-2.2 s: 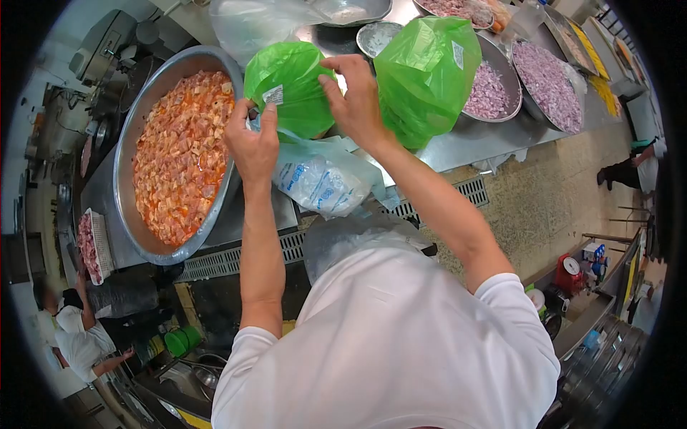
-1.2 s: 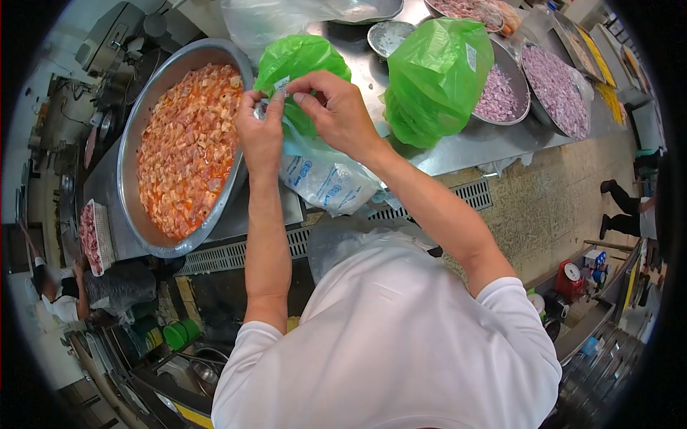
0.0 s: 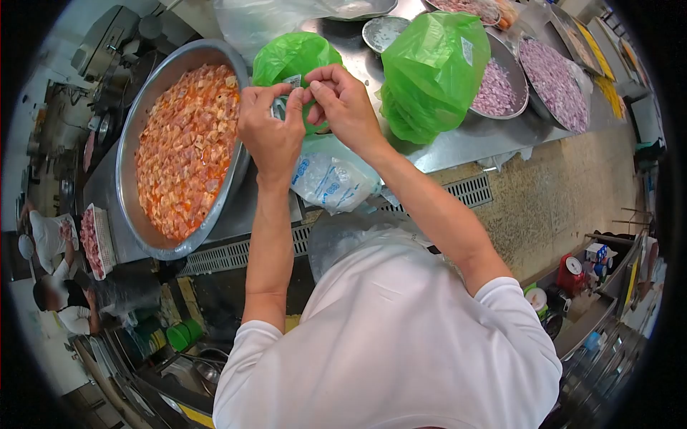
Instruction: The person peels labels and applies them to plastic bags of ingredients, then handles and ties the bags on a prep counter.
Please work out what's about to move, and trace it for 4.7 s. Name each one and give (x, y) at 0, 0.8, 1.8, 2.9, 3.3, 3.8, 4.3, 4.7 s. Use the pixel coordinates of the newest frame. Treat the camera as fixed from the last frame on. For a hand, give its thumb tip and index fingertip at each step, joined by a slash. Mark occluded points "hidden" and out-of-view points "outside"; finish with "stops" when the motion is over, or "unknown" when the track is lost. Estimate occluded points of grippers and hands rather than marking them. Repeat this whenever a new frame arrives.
right hand: (313, 83)/(308, 83) (303, 88)/(303, 82) (298, 85)/(298, 88) (302, 99)/(304, 100) (307, 99)/(307, 98) (304, 99)/(304, 101) (309, 89)/(306, 74) (306, 93)/(304, 83)

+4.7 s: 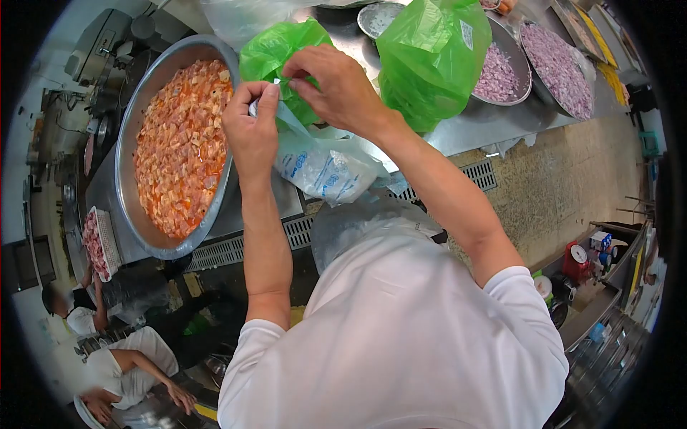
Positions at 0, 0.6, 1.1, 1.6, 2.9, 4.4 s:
left hand: (273, 85)/(274, 90) (272, 91)/(271, 92) (280, 104)/(274, 97) (278, 105)/(274, 97) (281, 105)/(277, 101) (266, 105)/(264, 106)
right hand: (297, 84)/(294, 74) (289, 95)/(294, 93) (290, 98)/(293, 97) (290, 100)/(292, 97) (290, 98)/(295, 100) (296, 94)/(299, 97)

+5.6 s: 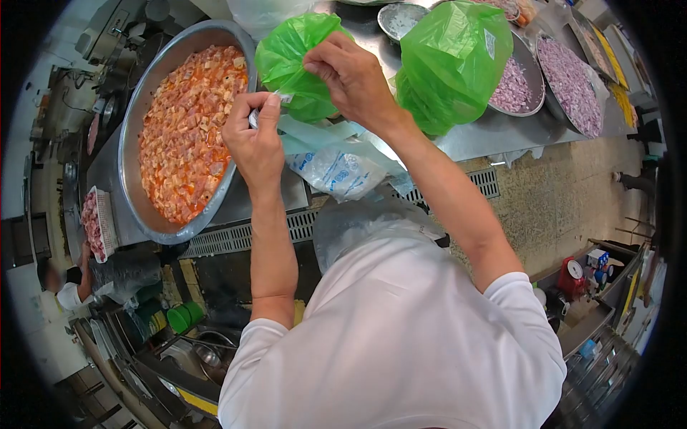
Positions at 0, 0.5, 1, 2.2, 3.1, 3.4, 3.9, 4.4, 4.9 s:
strip of labels on pale blue backing: (309, 133) (311, 139) (315, 131) (320, 125) (308, 144) (317, 150) (334, 144) (321, 144) (322, 144)
left hand: (274, 97)/(275, 102) (279, 103)/(273, 105) (279, 85)/(274, 95) (294, 48)/(276, 37) (255, 109)/(269, 86) (278, 117)/(286, 99) (320, 147)/(319, 138) (308, 129)/(310, 128) (307, 123)/(309, 120)
right hand: (310, 68)/(311, 61) (329, 60)/(330, 52) (331, 64)/(337, 59) (307, 46)/(320, 19) (319, 120)/(310, 100) (333, 130)/(337, 127) (355, 104)/(356, 106) (338, 129)/(339, 119) (348, 127)/(349, 115)

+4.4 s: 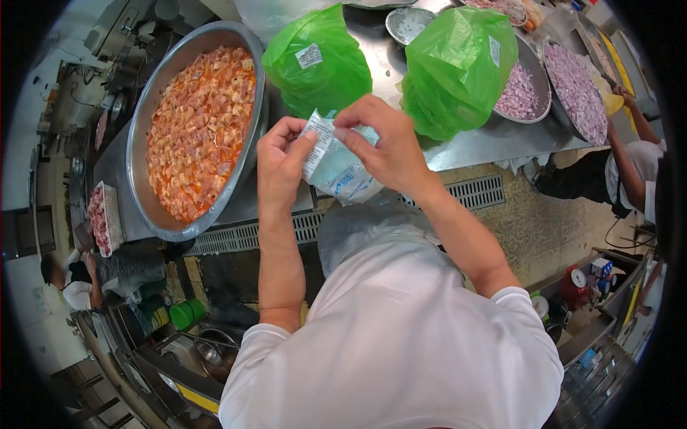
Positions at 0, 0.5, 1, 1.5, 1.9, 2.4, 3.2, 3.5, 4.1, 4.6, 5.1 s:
green plastic bag: (318, 61) (318, 61) (318, 61) (312, 63) (318, 62) (292, 50) (227, 50) (268, 133) (420, 200) (421, 219) (460, 171)
strip of labels on pale blue backing: (325, 148) (326, 148) (326, 143) (317, 124) (316, 123) (286, 120) (241, 164) (306, 194) hidden hidden hidden
left hand: (313, 133)/(315, 131) (313, 127)/(315, 124) (306, 131)/(306, 131) (291, 55)/(265, 40) (294, 57)/(280, 42) (217, 57)/(221, 48) (105, 105)/(127, 74) (135, 178)/(152, 139) (269, 205)/(311, 169) (421, 156)/(420, 148) (439, 163)/(441, 162)
right hand: (342, 134)/(344, 124) (352, 132)/(354, 120) (345, 95)/(347, 88) (317, 50)/(335, 12) (326, 61)/(342, 21) (354, 38)/(367, 19) (355, 13)/(344, 30) (340, 95)/(336, 104) (455, 136)/(431, 114) (482, 207)/(455, 195) (572, 170)/(556, 138)

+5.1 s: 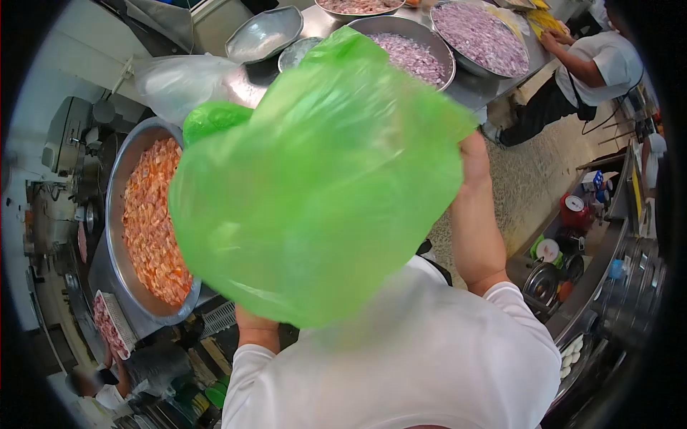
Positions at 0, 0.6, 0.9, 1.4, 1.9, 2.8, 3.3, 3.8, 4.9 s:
green plastic bag: (317, 188) (464, 194) (485, 134) (451, 183) (388, 118) (348, 50) (332, 81) (331, 74) (335, 92)
strip of labels on pale blue backing: hidden (331, 210) (356, 190) (331, 220) (285, 169) (321, 150) (329, 172) stops
left hand: (317, 184)/(334, 180) (297, 202)/(324, 198) (362, 180)/(355, 154) (289, 174)/(321, 128) (253, 80)/(285, 70) (289, 106)/(304, 97) (309, 113)/(319, 112) (311, 108)/(309, 99) (310, 126)/(284, 106)
right hand: (441, 122)/(405, 105) (422, 136)/(398, 118) (434, 116)/(405, 122) (439, 90)/(417, 88) outside (400, 81)/(386, 77) (373, 95)/(372, 95) (364, 118)/(361, 117) (376, 95)/(369, 92)

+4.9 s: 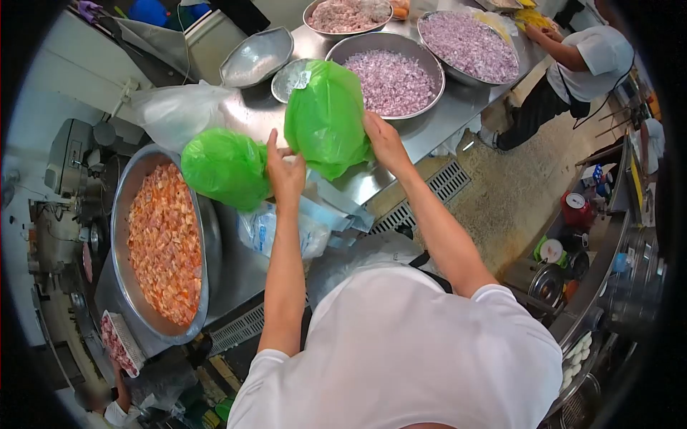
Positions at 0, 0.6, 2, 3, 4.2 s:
strip of labels on pale blue backing: (325, 198) (322, 227) (277, 240) (260, 239) (222, 221)
white printed label: hidden hidden (278, 231) (229, 160) (221, 131)
left hand: (305, 150)/(278, 132) (285, 189)/(304, 176) (277, 235)/(283, 232) (233, 226)/(231, 217) (163, 199)/(160, 192)
right hand: (367, 117)/(360, 113) (361, 182)/(359, 189) (288, 232)/(289, 225) (240, 149)/(239, 146) (214, 141)/(216, 133)

